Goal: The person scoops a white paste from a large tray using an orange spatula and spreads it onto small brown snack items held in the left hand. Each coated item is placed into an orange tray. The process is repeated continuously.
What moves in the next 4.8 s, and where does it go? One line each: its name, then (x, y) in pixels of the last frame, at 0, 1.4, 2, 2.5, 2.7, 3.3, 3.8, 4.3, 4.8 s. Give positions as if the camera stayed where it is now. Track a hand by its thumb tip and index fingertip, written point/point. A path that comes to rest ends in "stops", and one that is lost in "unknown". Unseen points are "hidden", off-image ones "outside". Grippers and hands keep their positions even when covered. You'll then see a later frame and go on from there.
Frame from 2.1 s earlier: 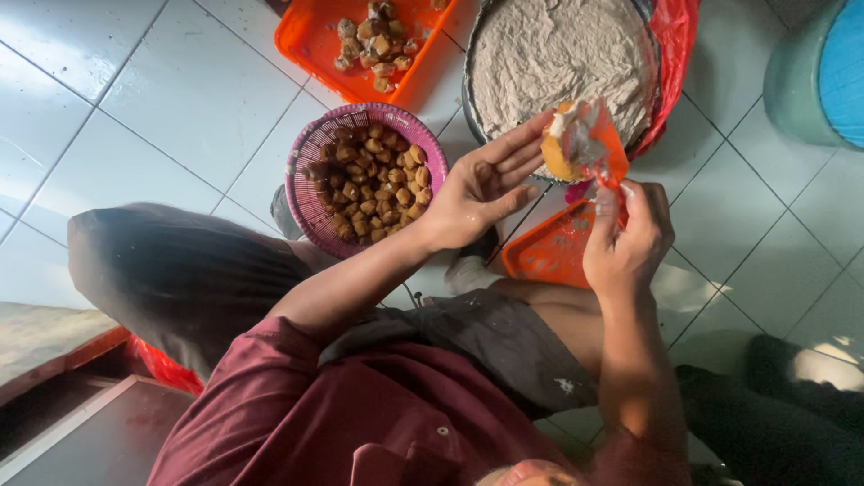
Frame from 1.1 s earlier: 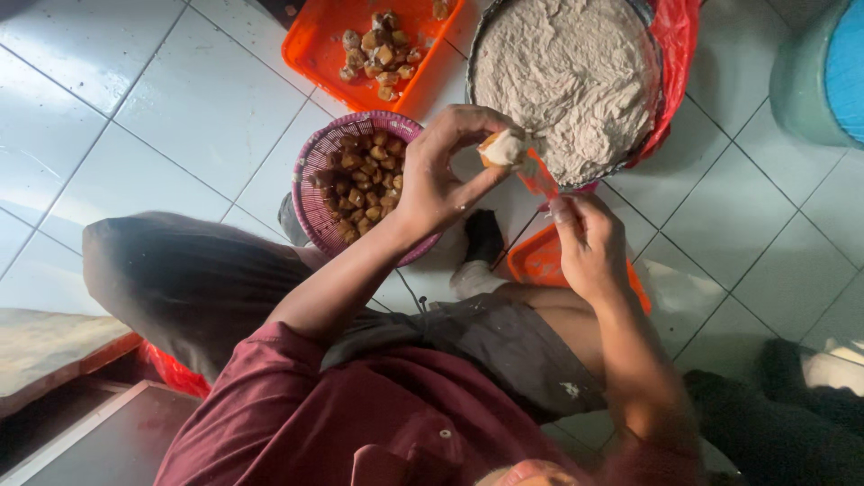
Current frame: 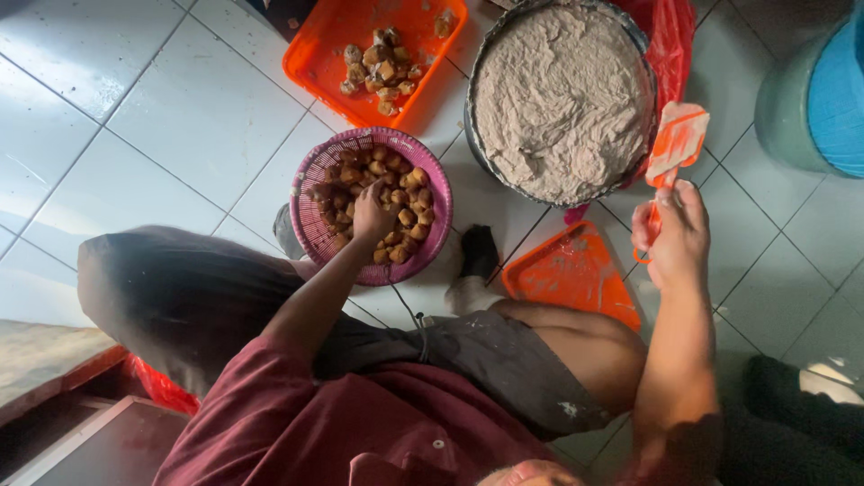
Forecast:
orange spatula: (667, 169) (657, 140) (640, 181) (634, 179) (638, 180) (616, 179) (583, 182) (608, 201) (572, 195)
brown fried tofu puff: hidden hidden (574, 216) (579, 223) (574, 213) (557, 193) (553, 162) (543, 169) (511, 163)
left hand: (400, 197)/(380, 170) (410, 238)/(407, 234) (578, 222)/(576, 213) (571, 236)/(569, 208) (568, 222)/(560, 208) (550, 188)/(556, 188) (551, 190)/(554, 143) (545, 188)/(551, 147) (515, 179)/(517, 144)
right hand: (665, 194)/(653, 185) (655, 161)/(644, 165) (585, 222)/(603, 217) (581, 224)/(593, 214) (584, 221)/(596, 210) (577, 217)/(584, 211) (594, 215)/(585, 196) (604, 225)/(624, 211) (574, 227)/(582, 213)

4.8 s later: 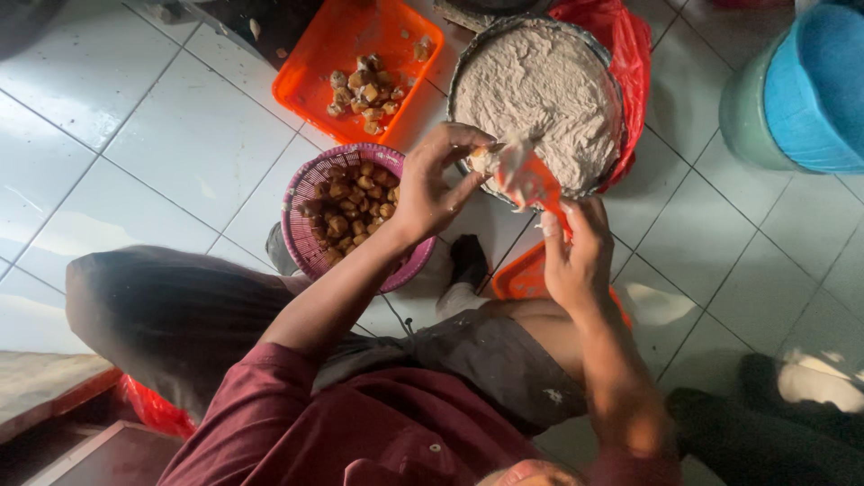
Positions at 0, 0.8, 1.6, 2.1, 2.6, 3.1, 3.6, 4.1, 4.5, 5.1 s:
orange spatula: (543, 189) (559, 183) (533, 188) (588, 149) (585, 157) (562, 174) (563, 170) (547, 181) (569, 174) (555, 191)
brown fried tofu puff: hidden hidden hidden hidden (494, 179) (533, 204) (525, 206) (492, 143) (520, 158) (499, 159)
left hand: (488, 175)/(487, 140) (372, 126)/(330, 113) (367, 257)/(368, 240) (375, 264)/(375, 257) (482, 181)/(491, 172) (520, 220)/(521, 188) (515, 215)/(528, 205) (489, 152)/(501, 146) (503, 199)/(517, 149) (501, 180)/(495, 143)
right hand: (547, 218)/(553, 205) (565, 209)/(540, 212) (537, 193)/(533, 197) (589, 172)/(590, 173) (544, 197)/(556, 191) (539, 204)/(541, 203) (540, 199)/(542, 200) (554, 203)/(536, 200) (567, 198)/(577, 188) (560, 213)/(551, 204)

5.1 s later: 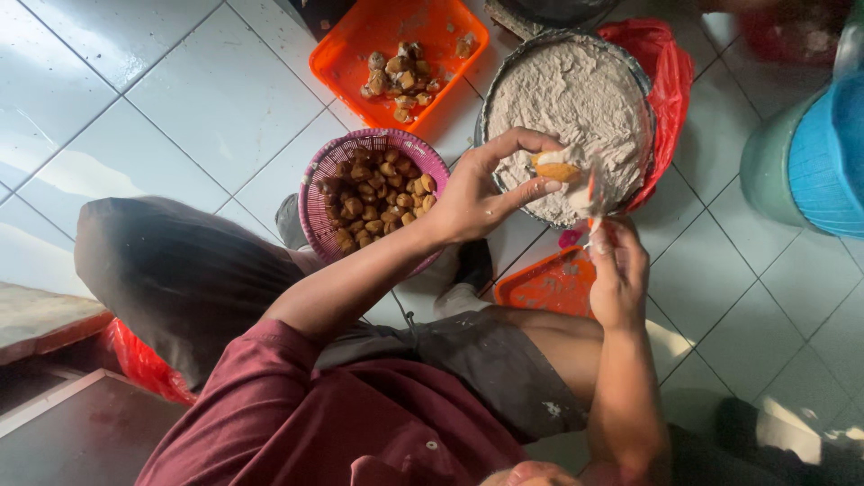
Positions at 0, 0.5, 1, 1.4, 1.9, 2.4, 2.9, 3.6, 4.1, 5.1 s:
orange spatula: (595, 209) (611, 209) (602, 205) (594, 199) (579, 206) (601, 208) (613, 202) (585, 201) (602, 207) (551, 213)
brown fried tofu puff: (555, 167) (440, 159) hidden hidden hidden hidden hidden hidden hidden hidden
brown fried tofu puff: hidden hidden hidden hidden (468, 223) (544, 238) (556, 231) (546, 196) (552, 189) (551, 162)
left hand: (553, 189)/(553, 150) (445, 153)/(452, 154) (428, 164)/(423, 165) (407, 257)/(408, 239) (470, 227)/(475, 224) (530, 228)/(534, 218) (543, 228)/(551, 226) (521, 189)/(553, 173) (535, 218)/(550, 155) (548, 184)/(547, 144)
right hand: (597, 232)/(588, 222) (626, 233)/(588, 244) (618, 227)/(581, 240) (610, 224)/(575, 237) (556, 235)/(553, 240) (550, 241)/(560, 231) (563, 232)/(568, 229) (588, 225)/(588, 211) (594, 228)/(607, 220) (558, 231)/(530, 234)

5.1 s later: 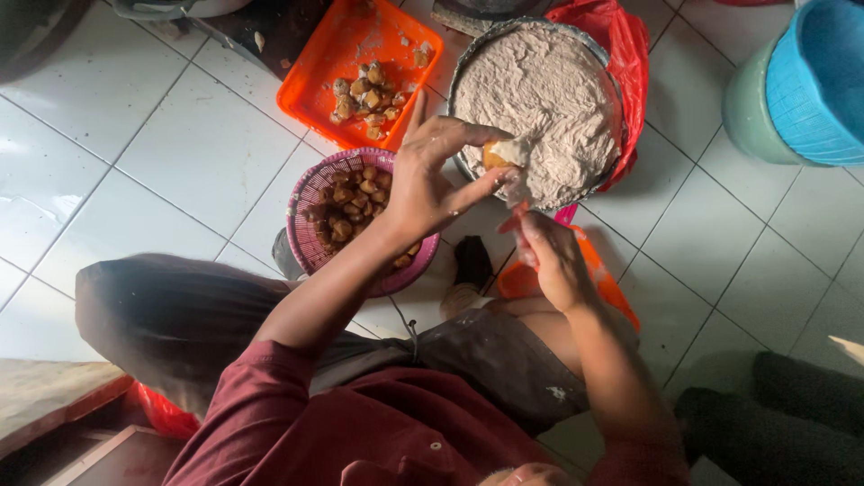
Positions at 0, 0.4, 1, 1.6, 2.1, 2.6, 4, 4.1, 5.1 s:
orange spatula: (520, 203) (507, 216) (562, 197) (578, 202) (569, 200) (577, 183) (561, 182) (561, 181) (579, 192)
brown fried tofu puff: (501, 155) (492, 145) (381, 154) hidden hidden hidden hidden hidden hidden
brown fried tofu puff: hidden hidden hidden hidden hidden (522, 223) (529, 188) (523, 175) (501, 178)
left hand: (502, 176)/(493, 139) (495, 162)/(484, 130) (381, 154)/(391, 154) (384, 252)/(373, 227) (400, 245)/(399, 234) (510, 243)/(518, 210) (519, 191)/(538, 163) (502, 180)/(523, 157) (480, 187)/(501, 163)
right hand: (529, 219)/(505, 227) (532, 224)/(505, 257) (581, 217)/(549, 245) (597, 225)/(563, 260) (587, 218)/(553, 246) (530, 228)/(541, 217) (559, 214)/(558, 203) (564, 212)/(565, 202) (586, 213)/(597, 171)

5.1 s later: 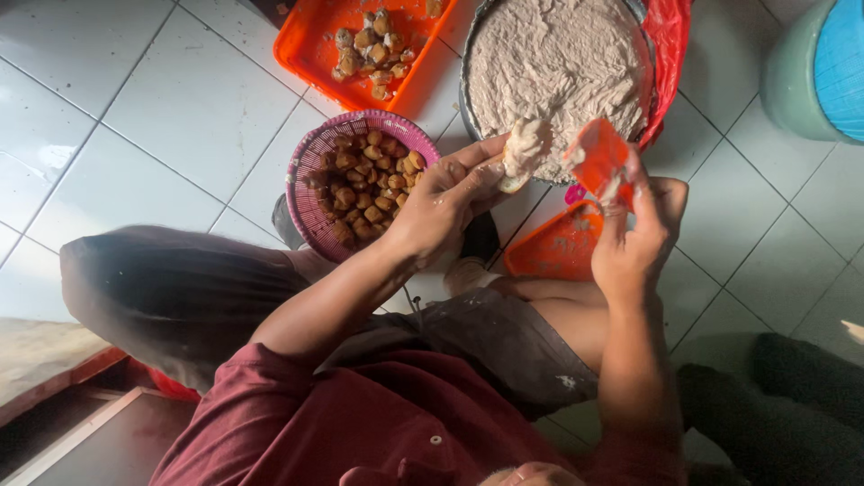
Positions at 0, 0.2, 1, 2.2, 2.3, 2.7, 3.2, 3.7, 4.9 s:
orange spatula: (606, 173) (582, 172) (553, 179) (674, 158) (626, 177) (597, 175) (592, 152) (671, 103) (652, 137)
brown fried tofu puff: (521, 155) (532, 166) (499, 154) hidden hidden hidden hidden hidden hidden
brown fried tofu puff: hidden hidden hidden hidden hidden hidden hidden (455, 180) (589, 181)
left hand: (497, 165)/(521, 137) (505, 211)/(533, 146) (509, 178)/(503, 136) (390, 191)/(387, 183) (405, 236)/(401, 211) (395, 259)/(401, 244) (385, 246)/(388, 236) (463, 174)/(464, 162) (566, 183)/(581, 170)
right hand: (611, 195)/(629, 151) (600, 207)/(612, 151) (548, 206)/(558, 179) (656, 190)/(658, 172) (623, 195)/(616, 187) (598, 196)/(595, 197) (596, 160)/(586, 161) (652, 137)/(647, 153) (604, 184)/(608, 177)

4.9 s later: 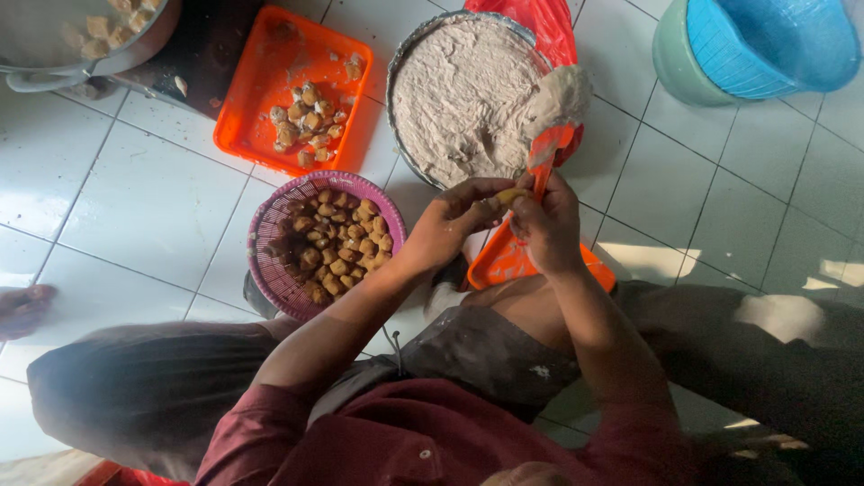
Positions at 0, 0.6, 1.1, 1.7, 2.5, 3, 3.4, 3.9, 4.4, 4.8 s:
orange spatula: (547, 151) (519, 164) (528, 158) (515, 168) (538, 169) (555, 172) (554, 165) (526, 170) stops
brown fried tofu puff: (509, 198) (473, 131) (493, 160) (470, 160) hidden hidden hidden hidden hidden hidden
left hand: (490, 205)/(500, 190) (456, 146)/(465, 134) (474, 186)/(469, 123) (472, 173)/(457, 129) (308, 148)/(318, 153) (390, 286)/(378, 268) (373, 255)/(367, 252) (486, 209)/(485, 206) (485, 215)/(482, 211) (480, 205)/(483, 200)
right hand: (521, 198)/(524, 191) (530, 186)/(513, 190) (533, 185)/(540, 177) (520, 196)/(532, 179) (557, 189)/(530, 213) (579, 186)/(552, 212) (562, 188)/(541, 208) (491, 223)/(501, 198) (511, 218)/(507, 202) (511, 208)/(509, 200)

